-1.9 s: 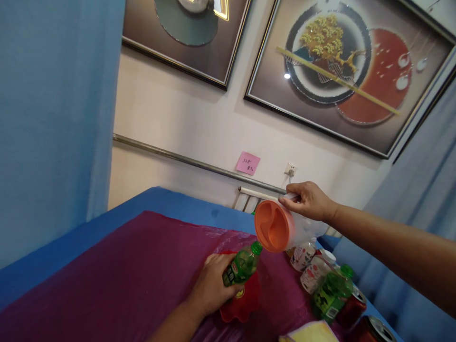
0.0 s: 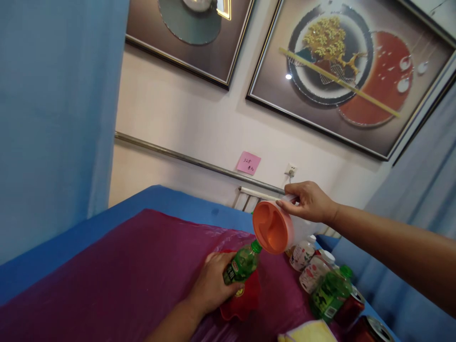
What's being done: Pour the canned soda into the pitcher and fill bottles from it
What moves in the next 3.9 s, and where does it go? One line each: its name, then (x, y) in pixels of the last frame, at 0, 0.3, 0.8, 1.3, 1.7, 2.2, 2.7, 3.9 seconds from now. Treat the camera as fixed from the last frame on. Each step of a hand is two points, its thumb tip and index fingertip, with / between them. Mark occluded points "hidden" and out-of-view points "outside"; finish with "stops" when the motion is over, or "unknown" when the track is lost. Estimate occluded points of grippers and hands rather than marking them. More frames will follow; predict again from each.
clear plastic pitcher: (296, 225) (296, 225) (295, 227) (295, 227) (297, 228) (293, 229) hidden (291, 241)
orange pitcher lid: (271, 227) (271, 227) (270, 228) (270, 227) (273, 227) (277, 214) hidden (288, 221)
left hand: (239, 288)/(242, 258) (238, 287)/(242, 258) (239, 287)/(241, 257) (239, 287)/(241, 255) (239, 285)/(241, 256) (239, 281)/(237, 253) (238, 277)/(236, 251) (244, 273)/(235, 251)
right hand: (278, 203)/(297, 204) (278, 203)/(298, 203) (278, 204)/(297, 205) (279, 205)/(298, 206) (283, 205)/(301, 208) (295, 199)/(310, 212) unknown

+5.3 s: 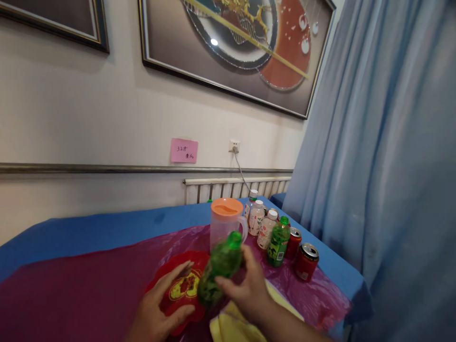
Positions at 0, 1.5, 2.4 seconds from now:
green plastic bottle: (221, 268) (294, 268) (294, 268)
left hand: (192, 298)/(186, 265) (145, 259)/(139, 253) (126, 246)/(76, 204)
right hand: (217, 283)/(228, 252) (253, 335)/(253, 327) (223, 245)/(247, 203)

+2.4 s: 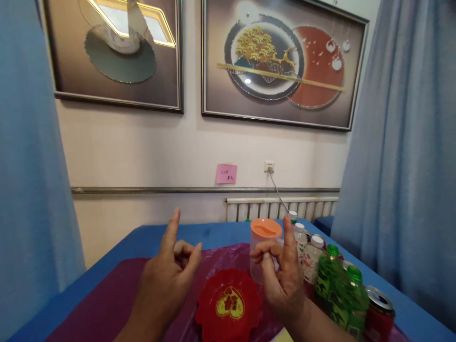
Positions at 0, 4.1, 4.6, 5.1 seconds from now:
right hand: (267, 256)/(288, 220) outside outside (363, 333)/(365, 299)

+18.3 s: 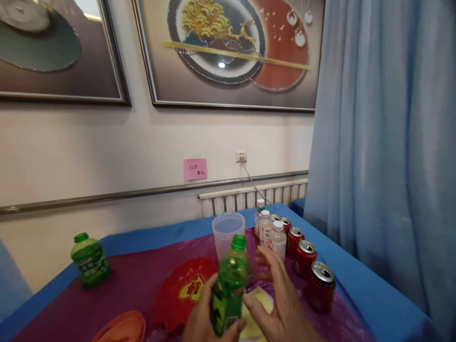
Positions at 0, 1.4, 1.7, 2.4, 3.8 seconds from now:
green plastic bottle: (230, 287) (225, 208) (226, 208) (224, 205) (60, 293)
left hand: (235, 312)/(222, 270) (228, 208)/(230, 212) (229, 208)/(232, 213) (228, 207)/(232, 211) (77, 298)/(68, 299)

